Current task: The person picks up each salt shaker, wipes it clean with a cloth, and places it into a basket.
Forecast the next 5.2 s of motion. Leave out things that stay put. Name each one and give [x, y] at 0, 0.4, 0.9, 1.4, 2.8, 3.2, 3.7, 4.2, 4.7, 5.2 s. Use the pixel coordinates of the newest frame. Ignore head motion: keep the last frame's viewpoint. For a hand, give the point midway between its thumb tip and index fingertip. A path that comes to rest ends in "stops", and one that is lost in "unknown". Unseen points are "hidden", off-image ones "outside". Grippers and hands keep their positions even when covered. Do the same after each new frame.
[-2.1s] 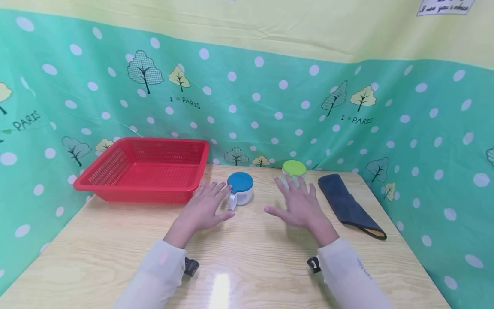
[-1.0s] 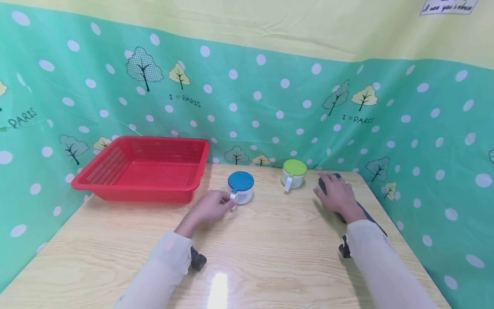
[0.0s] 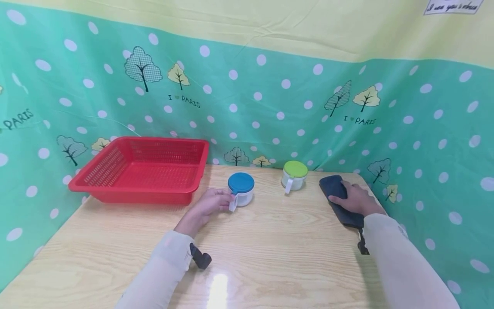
salt shaker with blue lid: [241, 189] [240, 189] [241, 188] [242, 188] [242, 187] [244, 187] [249, 184] [253, 174] [261, 165] [263, 165]
dark blue-grey cloth: [342, 203] [341, 199] [339, 197] [338, 196] [338, 198] [339, 198] [338, 197] [337, 197] [335, 195] [332, 193]
left hand: [231, 200] [231, 198] [233, 199] [233, 197] [234, 199] [234, 197] [236, 192] [239, 181] [247, 171] [249, 170]

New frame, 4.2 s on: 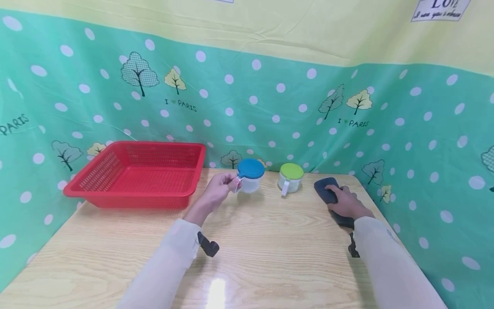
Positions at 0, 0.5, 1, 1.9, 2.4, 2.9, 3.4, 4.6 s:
salt shaker with blue lid: [250, 176] [258, 167] [260, 167] [260, 167] [258, 164] [257, 165] [258, 166] [255, 163]
dark blue-grey cloth: [332, 197] [332, 196] [330, 194] [333, 192] [333, 182] [320, 171] [303, 166] [284, 165]
left hand: [236, 183] [244, 174] [246, 172] [245, 172] [243, 170] [243, 170] [240, 168] [236, 165]
right hand: [327, 197] [327, 196] [326, 194] [332, 191] [331, 181] [317, 172] [300, 170] [278, 174]

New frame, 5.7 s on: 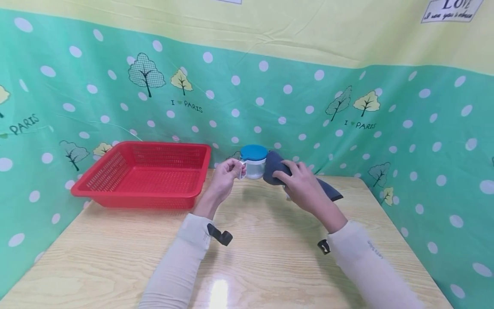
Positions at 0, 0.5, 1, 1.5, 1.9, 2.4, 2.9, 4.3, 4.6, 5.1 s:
dark blue-grey cloth: [281, 171] [273, 173] [266, 177] [268, 184] [272, 180] [277, 176] [284, 173] [287, 163] [283, 163] [277, 169]
right hand: [277, 181] [267, 184] [262, 189] [263, 197] [270, 192] [276, 188] [280, 180] [276, 173] [274, 175] [263, 180]

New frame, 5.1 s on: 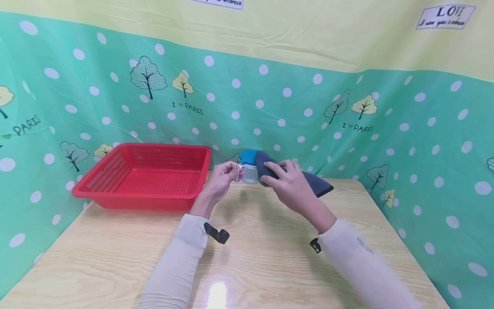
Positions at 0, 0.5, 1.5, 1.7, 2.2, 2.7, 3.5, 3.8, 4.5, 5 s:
dark blue-grey cloth: [276, 170] [271, 173] [271, 185] [270, 186] [267, 196] [265, 189] [267, 184] [271, 182] [275, 180] [267, 184]
left hand: [238, 169] [238, 168] [237, 166] [236, 165] [232, 161] stops
right hand: [263, 181] [257, 187] [257, 199] [257, 200] [258, 206] [254, 198] [259, 189] [264, 187] [266, 185] [257, 190]

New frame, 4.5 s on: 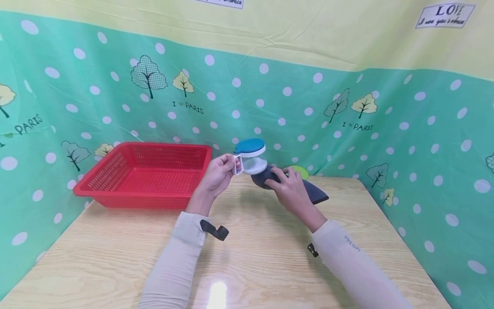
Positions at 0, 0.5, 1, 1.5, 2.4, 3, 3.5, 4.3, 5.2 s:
salt shaker with blue lid: [252, 156] [250, 156] [250, 156] [253, 157] [256, 163] [258, 166] [258, 167] stops
dark blue-grey cloth: [275, 179] [267, 183] [264, 185] [274, 181] [288, 171] [289, 162] [289, 156] [292, 151] [288, 154]
left hand: [232, 160] [231, 159] [232, 159] [233, 160] [235, 164] [237, 166] [237, 168] [238, 171] [239, 172]
right hand: [267, 184] [257, 189] [255, 191] [266, 185] [276, 177] [279, 169] [282, 164] [285, 157] [275, 161]

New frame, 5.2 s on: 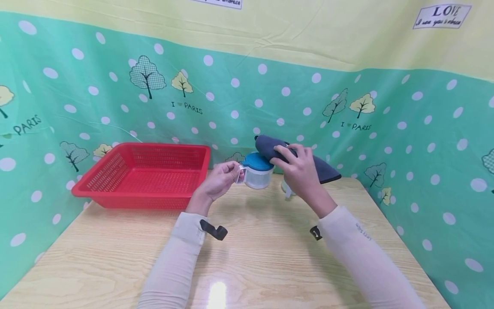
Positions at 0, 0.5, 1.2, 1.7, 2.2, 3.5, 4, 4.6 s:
dark blue-grey cloth: [287, 154] [282, 161] [274, 156] [269, 153] [266, 158] [266, 155] [266, 157] [274, 156]
right hand: [274, 161] [262, 170] [261, 163] [267, 157] [263, 166] [263, 163] [266, 168] [275, 168]

